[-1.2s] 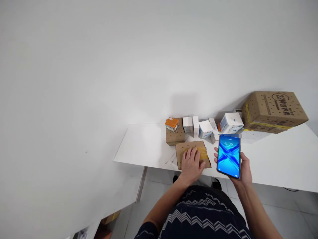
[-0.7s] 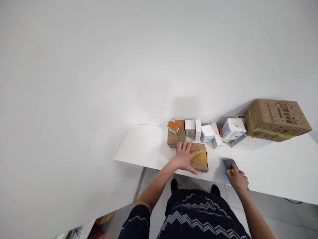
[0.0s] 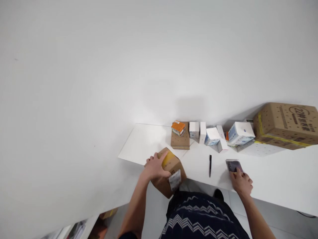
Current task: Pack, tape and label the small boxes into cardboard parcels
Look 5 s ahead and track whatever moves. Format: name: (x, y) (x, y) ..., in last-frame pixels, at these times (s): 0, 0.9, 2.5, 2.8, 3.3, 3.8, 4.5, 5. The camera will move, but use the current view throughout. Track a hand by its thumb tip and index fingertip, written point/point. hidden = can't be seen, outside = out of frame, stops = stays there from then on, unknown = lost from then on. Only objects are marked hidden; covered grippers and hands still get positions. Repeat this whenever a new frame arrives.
small cardboard parcel with yellow tape and white label: (167, 173) (152, 130) stops
small orange printed box: (178, 128) (178, 128) (191, 162) (193, 161) (194, 160) (196, 162) (197, 165) (196, 165)
black pen: (210, 165) (210, 165) (214, 168) (206, 164) (203, 163) (212, 165) (220, 165) (207, 167)
left hand: (170, 175)/(167, 152) (159, 129)/(156, 124) (185, 157)/(186, 159) (182, 158)/(184, 162) (191, 163)/(188, 158) (197, 171)/(187, 158) (189, 179)/(194, 167) (196, 170)/(193, 163)
right hand: (232, 170)/(237, 168) (218, 171)/(219, 168) (213, 169)/(213, 171) (205, 165)/(206, 168) (201, 164)/(202, 167) (209, 165)/(211, 170) (214, 163)/(216, 165) (200, 165)/(201, 165)

